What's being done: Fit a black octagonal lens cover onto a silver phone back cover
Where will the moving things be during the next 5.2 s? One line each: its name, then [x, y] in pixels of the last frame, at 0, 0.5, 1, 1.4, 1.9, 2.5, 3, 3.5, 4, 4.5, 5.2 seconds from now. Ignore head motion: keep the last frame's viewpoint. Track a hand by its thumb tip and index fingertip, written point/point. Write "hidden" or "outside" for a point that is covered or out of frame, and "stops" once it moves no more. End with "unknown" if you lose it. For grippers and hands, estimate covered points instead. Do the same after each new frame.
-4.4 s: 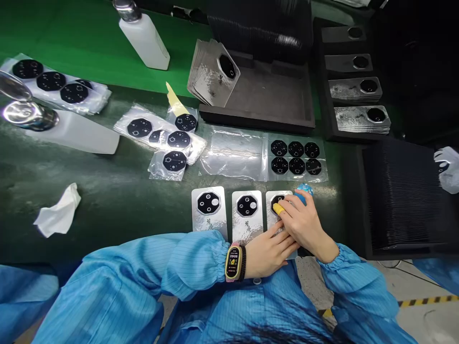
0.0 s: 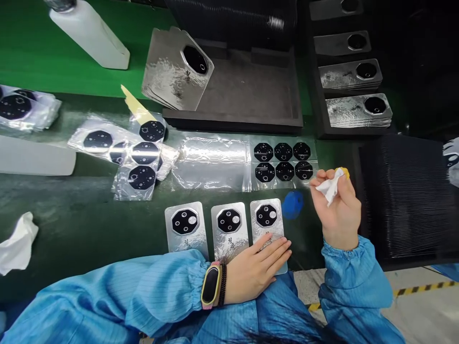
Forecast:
silver phone back cover: [230, 234] [230, 234] [230, 234] [235, 235] [239, 237] stops
small white wiping cloth: [330, 186] [326, 187] [314, 191] hidden hidden hidden hidden hidden hidden hidden hidden
left hand: [282, 274]/[290, 250] [282, 273]/[290, 250] [273, 289]/[284, 261] [265, 283]/[277, 256] [265, 282]/[264, 263] [267, 280]/[266, 262] stops
right hand: [339, 172]/[333, 176] [336, 176]/[330, 176] [318, 178]/[313, 175] [248, 228]/[242, 235] [235, 232]/[229, 235] [235, 238]/[229, 240] [235, 239]/[231, 243] [232, 233]/[222, 234] [225, 231]/[225, 237] [228, 230]/[220, 231] [227, 235]/[220, 240]

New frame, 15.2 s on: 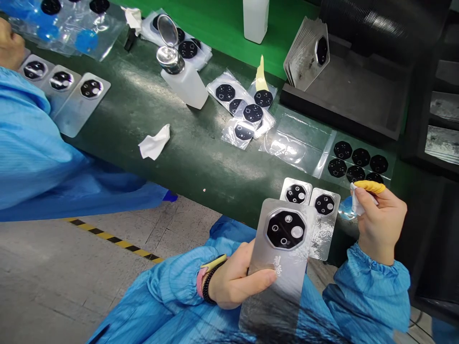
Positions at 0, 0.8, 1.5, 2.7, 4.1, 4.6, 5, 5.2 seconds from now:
black octagonal lens cover: [374, 179] [374, 179] [374, 179] [375, 181] [349, 202] [342, 200] [337, 199] [335, 197]
silver phone back cover: [276, 269] [279, 271] [255, 210] [266, 182] stops
small white wiping cloth: [357, 201] [357, 201] [359, 201] [380, 228] stops
left hand: [275, 273]/[294, 267] [282, 273]/[293, 272] [257, 210]/[255, 198] [307, 250]/[327, 248] [340, 202]/[332, 204] [332, 199]/[325, 202] [328, 198]/[321, 201] [327, 196]/[320, 199]
right hand: [350, 186]/[351, 184] [350, 186]/[352, 184] [351, 186]/[349, 185] [365, 182]/[379, 176] [343, 210]/[348, 193] [354, 193]/[349, 194] [345, 191]/[345, 189] [344, 193]/[345, 190]

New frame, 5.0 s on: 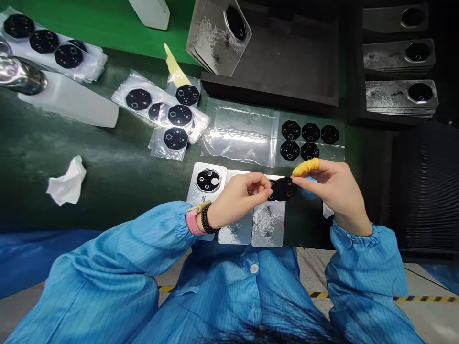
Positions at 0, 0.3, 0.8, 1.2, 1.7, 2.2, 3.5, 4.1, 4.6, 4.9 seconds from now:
black octagonal lens cover: [283, 189] [281, 188] [273, 188] [272, 188] [271, 187] [271, 187] [271, 188] [270, 187] [271, 183] [271, 182]
left hand: [272, 191]/[268, 196] [271, 190]/[267, 195] [266, 213]/[265, 213] [267, 222]/[271, 207] [267, 224]/[271, 208] [268, 223]/[271, 208] [267, 222]/[271, 207] stops
right hand: [285, 180]/[290, 176] [285, 182]/[290, 177] [277, 180]/[280, 176] [275, 182]/[277, 181] [273, 181]/[274, 181] [273, 181]/[273, 182] [275, 178]/[271, 183] [278, 177]/[273, 187] [279, 180]/[272, 189] [280, 181]/[272, 188]

